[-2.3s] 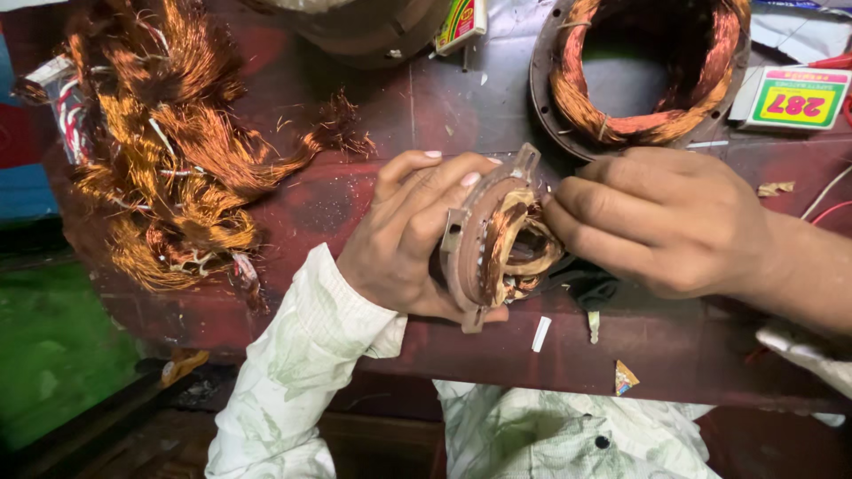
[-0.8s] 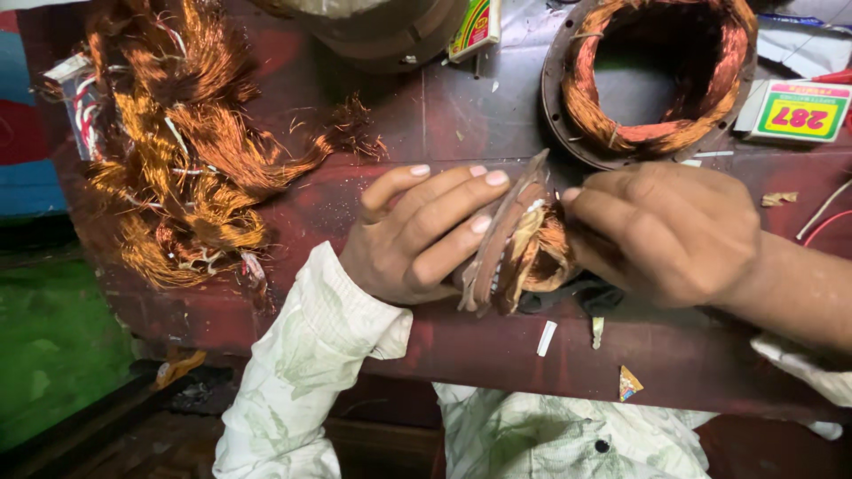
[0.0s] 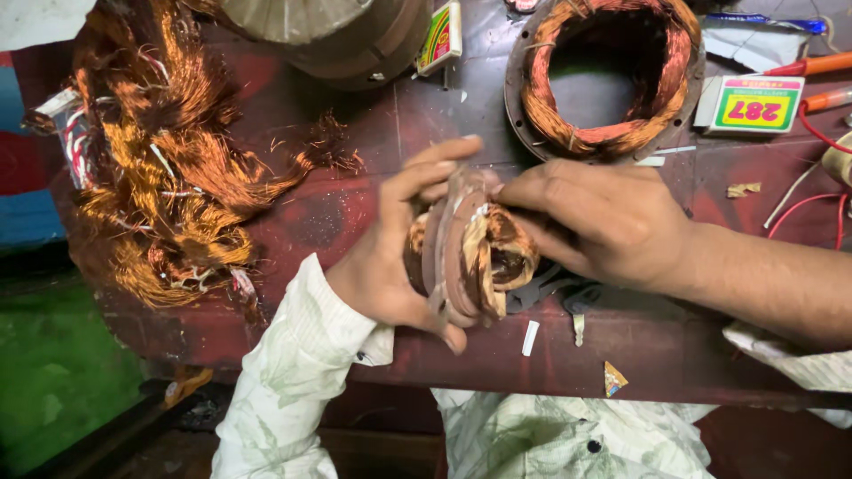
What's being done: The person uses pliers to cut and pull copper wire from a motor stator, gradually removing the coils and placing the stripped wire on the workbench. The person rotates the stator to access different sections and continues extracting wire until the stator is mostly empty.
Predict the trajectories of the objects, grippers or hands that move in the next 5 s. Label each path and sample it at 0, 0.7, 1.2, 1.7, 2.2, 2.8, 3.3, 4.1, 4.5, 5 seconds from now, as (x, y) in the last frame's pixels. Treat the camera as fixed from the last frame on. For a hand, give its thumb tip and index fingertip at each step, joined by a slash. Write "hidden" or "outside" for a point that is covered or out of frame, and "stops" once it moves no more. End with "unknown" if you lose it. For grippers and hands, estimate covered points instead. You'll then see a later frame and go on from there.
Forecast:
copper wire coil: (509, 246) (504, 249) (500, 231) (497, 220) (494, 212) (496, 219) (498, 219) (493, 222) (492, 225) (490, 234)
left hand: (460, 356)/(441, 176) (467, 338)/(439, 169) (487, 323)/(443, 165) (484, 310)/(443, 156) (491, 312)/(451, 154) (491, 308)/(449, 153) (493, 311)/(453, 154) (491, 314)/(451, 155) (493, 320)/(460, 160) (492, 323)/(455, 165)
right hand: (516, 223)/(510, 190) (525, 222)/(516, 179) (510, 248)/(511, 228) (500, 233)/(518, 223) (499, 217)/(510, 208) (499, 235)/(504, 210) (507, 224)/(520, 216) (499, 220)/(516, 205) (504, 234)/(510, 214) (505, 244)/(499, 224)

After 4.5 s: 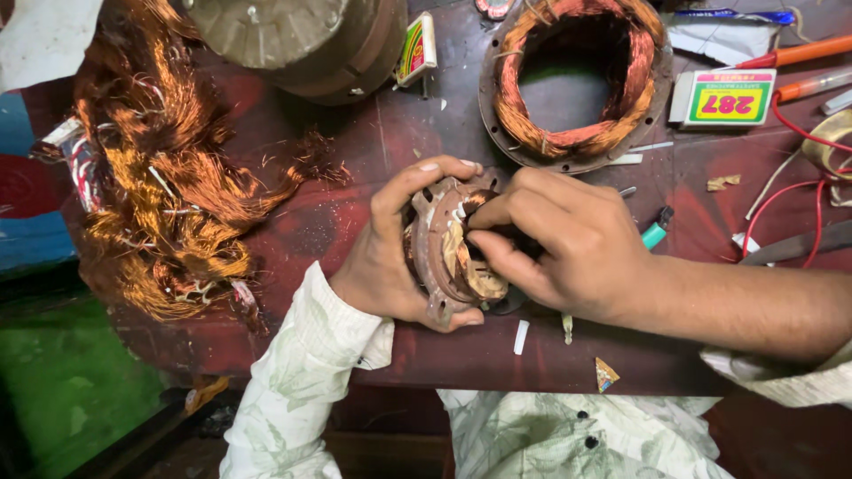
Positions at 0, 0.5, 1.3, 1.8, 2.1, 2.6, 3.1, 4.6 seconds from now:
small motor stator with mounting tabs: (453, 246) (449, 251) (458, 248) (457, 256) (454, 255) (459, 262) (465, 253) (479, 221)
copper wire coil: (471, 233) (470, 242) (476, 245) (478, 248) (478, 258) (484, 262) (499, 254) hidden
left hand: (480, 325)/(432, 173) (479, 329)/(427, 178) (479, 330)/(440, 171) (490, 328)/(442, 167) (488, 324)/(436, 166) (492, 329)/(441, 170) (509, 327)/(446, 152) (543, 286)/(387, 146)
right hand: (484, 241)/(487, 221) (486, 251)/(478, 232) (484, 263)/(477, 242) (482, 260)/(482, 233) (497, 261)/(476, 238) (502, 267)/(484, 249) (498, 260)/(485, 255) (525, 269)/(506, 179)

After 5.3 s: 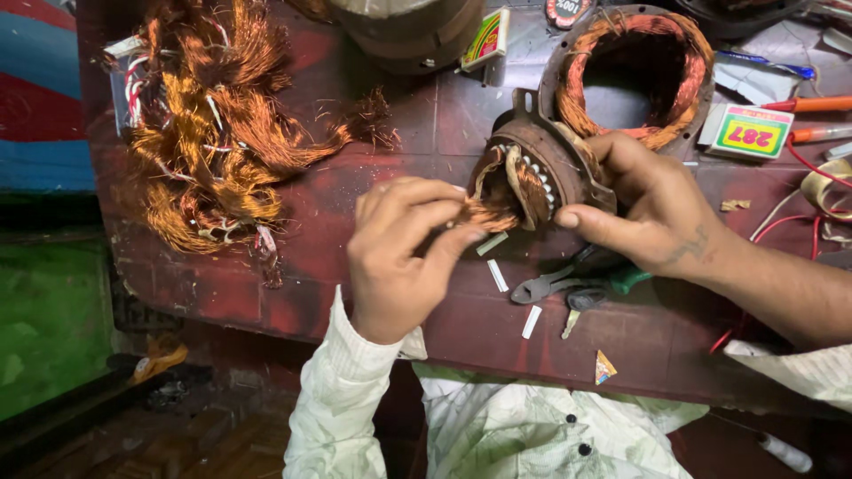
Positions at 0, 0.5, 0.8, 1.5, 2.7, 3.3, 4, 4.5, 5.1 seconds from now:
small motor stator with mounting tabs: (543, 170) (536, 166) (536, 165) (525, 166) (510, 179) (476, 201) (466, 200) (454, 164) (454, 164)
copper wire coil: (493, 206) (469, 210) (467, 208) (473, 207) (462, 207) (446, 238) (509, 215) (535, 235) (531, 244)
left hand: (474, 231)/(453, 216) (456, 254)/(435, 228) (469, 236)/(443, 218) (470, 245)/(426, 194) (437, 230)/(373, 174) (428, 257)/(371, 234) (490, 233)/(506, 146) (506, 246)/(498, 201) (517, 261)/(508, 227)
right hand: (570, 220)/(564, 168) (569, 215)/(563, 168) (575, 211)/(567, 163) (574, 206)/(564, 154) (558, 212)/(563, 128) (543, 209)/(556, 146) (531, 226)/(540, 188) (567, 222)/(586, 195) (547, 240)/(568, 193)

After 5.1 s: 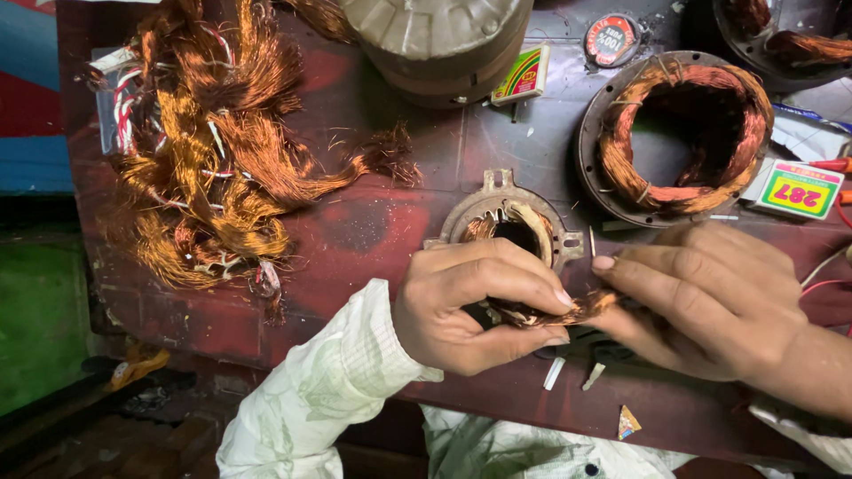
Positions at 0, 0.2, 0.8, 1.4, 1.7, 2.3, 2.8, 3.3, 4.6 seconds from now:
copper wire coil: (570, 311) (554, 314) (578, 298) (563, 301) (567, 303) (545, 290) (569, 290) (569, 279) (556, 255)
left hand: (555, 331)/(552, 300) (559, 330)/(557, 300) (549, 321)/(553, 280) (547, 312)/(551, 301) (554, 297)/(550, 287) (478, 283)/(479, 270) (553, 284)/(553, 277) (528, 300)/(542, 300) (499, 238)/(491, 208)
right hand: (581, 300)/(612, 258) (581, 330)/(602, 273) (625, 360)/(660, 333) (570, 323)/(587, 289) (571, 331)/(586, 289) (581, 294)/(590, 267) (590, 291)/(588, 266) (605, 274)/(596, 257) (623, 311)/(649, 194)

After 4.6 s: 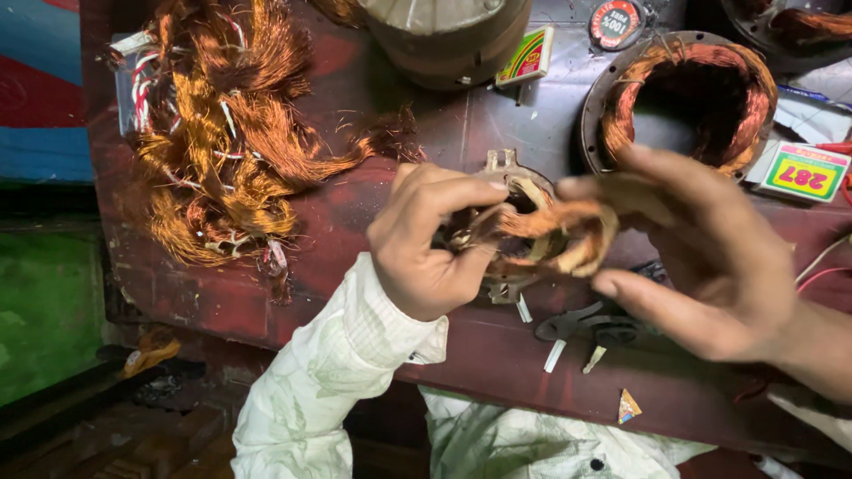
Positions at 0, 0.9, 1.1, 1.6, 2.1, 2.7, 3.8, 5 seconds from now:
small motor stator with mounting tabs: (509, 226) (515, 226) (516, 223) (512, 238) (501, 249) (511, 242) (518, 232) (510, 241)
copper wire coil: (552, 233) (416, 270) (448, 319) (400, 296) (394, 307) (399, 306) (407, 258) (462, 363)
left hand: (498, 218)/(488, 185) (374, 340)/(313, 218) (468, 397)/(400, 273) (285, 343)/(333, 360) (335, 446)/(381, 374) (453, 288)/(433, 231) (477, 205)/(477, 181) (432, 255)/(439, 217)
right hand: (618, 287)/(643, 168) (538, 287)/(547, 233) (541, 280)/(550, 236) (540, 287)/(545, 244) (562, 274)/(538, 248) (546, 284)/(542, 243) (541, 284)/(544, 239) (569, 277)/(552, 254)

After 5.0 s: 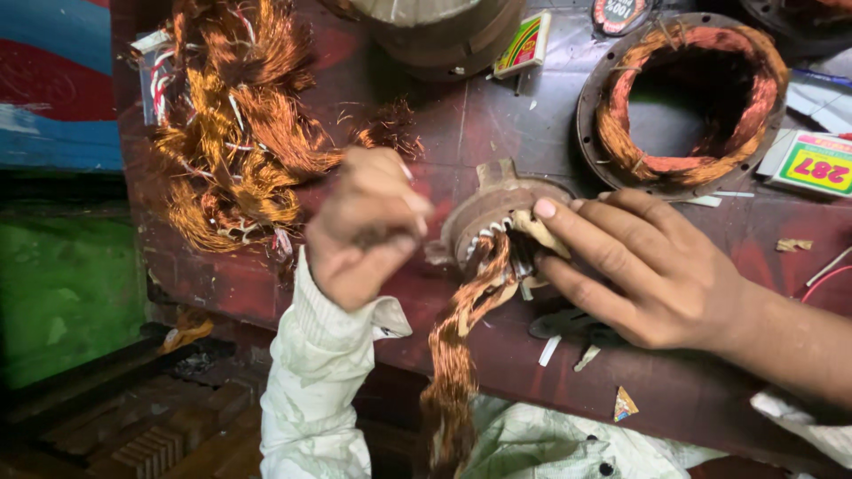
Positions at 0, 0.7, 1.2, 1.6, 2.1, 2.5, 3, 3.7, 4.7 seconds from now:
small motor stator with mounting tabs: (506, 233) (505, 236) (523, 260) (543, 246) (536, 252) (523, 248) (521, 249) (527, 256) (529, 267)
copper wire coil: (453, 353) (565, 396) (615, 392) (609, 397) (593, 358) (599, 385) (578, 343) (622, 381) (617, 390)
left hand: (428, 245)/(434, 207) (490, 227)/(524, 147) (538, 280)/(547, 175) (546, 295)/(581, 182) (552, 270)/(565, 201) (543, 267)/(553, 195) (532, 270)/(550, 203) (542, 281)/(552, 198) (541, 281)/(558, 204)
right hand: (572, 271)/(554, 247) (575, 260)/(581, 240) (578, 294)/(576, 249) (572, 273)/(580, 237) (568, 286)/(570, 252) (577, 305)/(566, 247) (607, 296)/(580, 239) (568, 282)/(577, 254) (563, 292)/(558, 268)

